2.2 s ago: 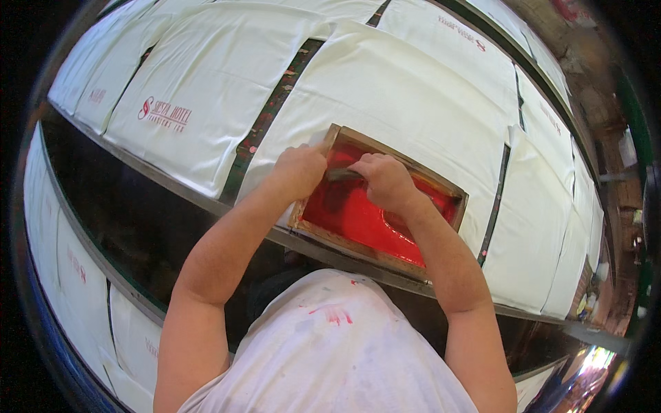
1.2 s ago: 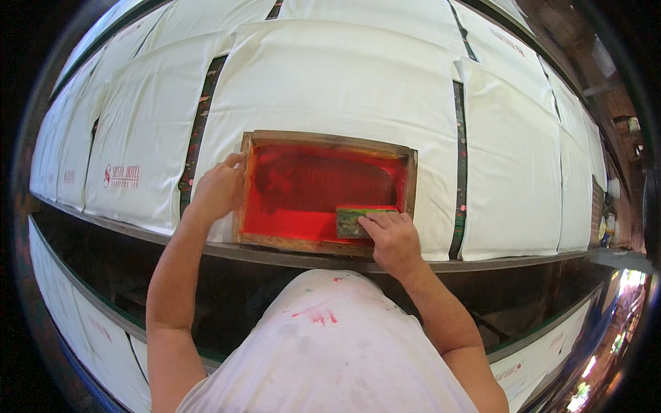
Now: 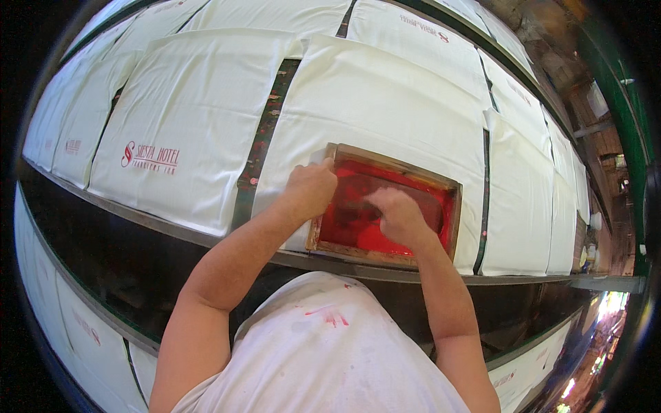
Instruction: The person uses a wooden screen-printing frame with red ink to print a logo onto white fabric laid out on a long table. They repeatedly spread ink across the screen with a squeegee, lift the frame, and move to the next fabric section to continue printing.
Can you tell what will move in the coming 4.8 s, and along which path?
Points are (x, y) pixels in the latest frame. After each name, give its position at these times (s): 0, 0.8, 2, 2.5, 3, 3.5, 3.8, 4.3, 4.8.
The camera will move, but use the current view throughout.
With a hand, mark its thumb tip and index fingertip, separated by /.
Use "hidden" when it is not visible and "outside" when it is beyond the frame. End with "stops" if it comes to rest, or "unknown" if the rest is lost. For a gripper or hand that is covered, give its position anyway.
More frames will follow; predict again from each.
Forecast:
green squeegee: (376, 204) (394, 190) (422, 193) (374, 229) (361, 222) (365, 174) (352, 200) (416, 219) (414, 247)
left hand: (319, 194)/(320, 189) (317, 192)/(317, 180) (306, 198)/(313, 177) (313, 190)/(314, 178) (317, 193)/(317, 190) (317, 191)/(319, 183) (317, 190)/(318, 180) (308, 192)/(312, 177) (304, 198)/(314, 178)
right hand: (381, 217)/(365, 202) (406, 204)/(393, 188) (434, 206)/(422, 192) (392, 233)/(375, 217) (375, 235)/(361, 218) (383, 184)/(367, 169) (375, 203)/(355, 195) (431, 221)/(416, 221) (425, 256)/(414, 242)

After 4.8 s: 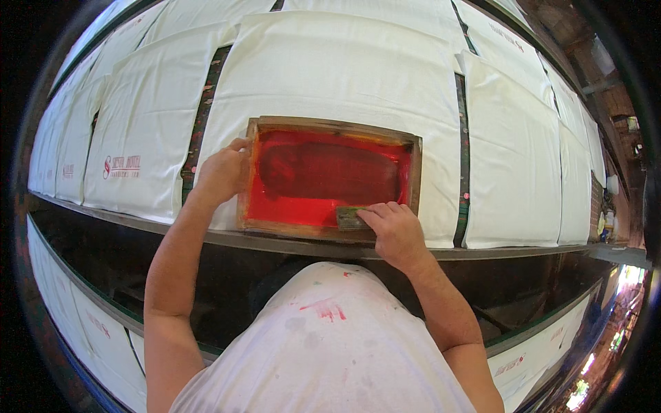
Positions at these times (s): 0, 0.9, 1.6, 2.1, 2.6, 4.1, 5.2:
green squeegee: (364, 218) (340, 196) (360, 213) (340, 192) (298, 181) (370, 206) (371, 229)
left hand: (240, 176)/(250, 154) (249, 178)/(252, 153) (244, 174)/(247, 155) (245, 173)/(249, 156) (252, 174)/(255, 166) (241, 182)/(253, 151) (244, 186)/(245, 180)
right hand: (379, 227)/(362, 211) (357, 210)/(339, 192) (383, 219)/(365, 203) (362, 199)/(341, 185) (318, 191)/(299, 177) (388, 216)/(370, 201) (407, 221)/(416, 202)

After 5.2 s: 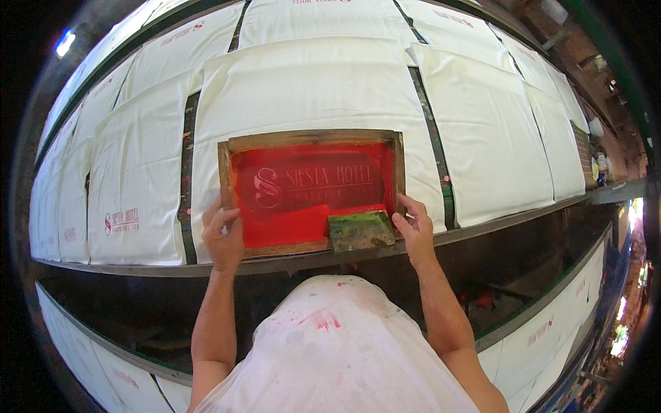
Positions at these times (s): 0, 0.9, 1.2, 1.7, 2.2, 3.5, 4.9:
wooden screen-printing frame: (312, 192) (219, 295) (228, 271) (285, 239) (397, 223) (513, 177) (511, 177)
green squeegee: (360, 231) (266, 318) (279, 298) (340, 273) (429, 256) (532, 201) (530, 201)
left hand: (236, 217)/(236, 211) (190, 376)/(182, 371) (190, 341)/(183, 335) (210, 308)/(206, 303) (284, 307)/(281, 301) (473, 193)/(474, 187) (471, 194)/(473, 190)
right hand: (393, 215)/(398, 196) (305, 308)/(270, 270) (315, 298)/(286, 255) (392, 278)/(379, 231) (483, 247)/(476, 206) (545, 197)/(542, 185) (544, 201)/(540, 185)

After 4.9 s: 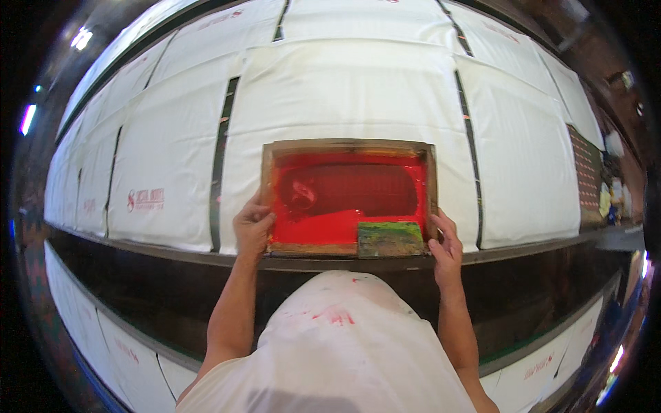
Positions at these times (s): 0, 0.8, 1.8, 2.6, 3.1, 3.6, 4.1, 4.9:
green squeegee: (390, 239) (387, 224) (316, 185) (315, 177) (353, 167) (378, 220) (389, 189) (350, 191)
left hand: (274, 216)/(271, 210) (269, 178)/(292, 138) (283, 165)/(306, 144) (277, 168)/(299, 147) (272, 168)/(301, 144) (269, 177)/(296, 146) (267, 177)/(292, 149) (274, 172)/(299, 144)
right hand: (428, 243)/(433, 216) (406, 234)/(393, 219) (337, 193)/(320, 181) (339, 185)/(317, 174) (374, 179)/(355, 168) (405, 219)/(383, 208) (410, 193)/(393, 183) (373, 192)/(353, 183)

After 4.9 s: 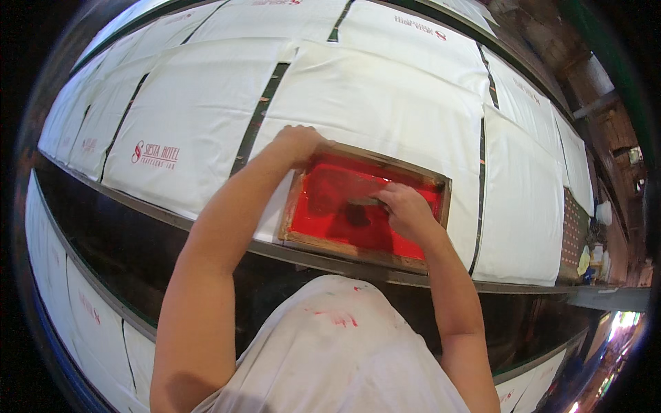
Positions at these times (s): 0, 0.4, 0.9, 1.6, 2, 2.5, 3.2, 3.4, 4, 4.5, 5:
green squeegee: (370, 202) (343, 204) (343, 171) (344, 168) (331, 194) (397, 213) (377, 232) (344, 182) (338, 217) (336, 216) (347, 171)
right hand: (391, 208)/(374, 195) (359, 216)/(343, 199) (362, 187)/(346, 172) (362, 182)/(347, 166) (355, 197)/(338, 189) (411, 214)/(396, 213) (397, 240)/(386, 227) (364, 195)/(353, 180) (362, 223)/(345, 207) (350, 230)/(338, 211) (364, 181)/(353, 171)

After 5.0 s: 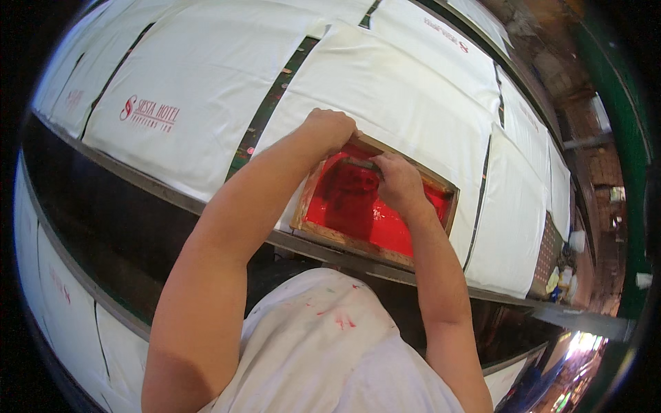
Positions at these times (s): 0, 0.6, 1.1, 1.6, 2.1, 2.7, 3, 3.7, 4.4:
green squeegee: (367, 164) (375, 203) (413, 235) (375, 213) (351, 204) (355, 186) (348, 226) (349, 216) (349, 170)
left hand: (329, 147)/(354, 136) (313, 149)/(348, 134) (305, 149)/(343, 135) (317, 150)/(350, 134) (318, 156)/(355, 139) (318, 155)/(357, 139) (319, 154)/(356, 138) (321, 151)/(354, 136) (317, 148)/(351, 136)
right hand: (382, 178)/(372, 166) (393, 203)/(376, 201) (422, 243)/(414, 231) (396, 223)/(384, 209) (366, 215)/(355, 198) (368, 202)/(359, 182) (366, 239)/(352, 219) (362, 230)/(352, 211) (374, 178)/(356, 166)

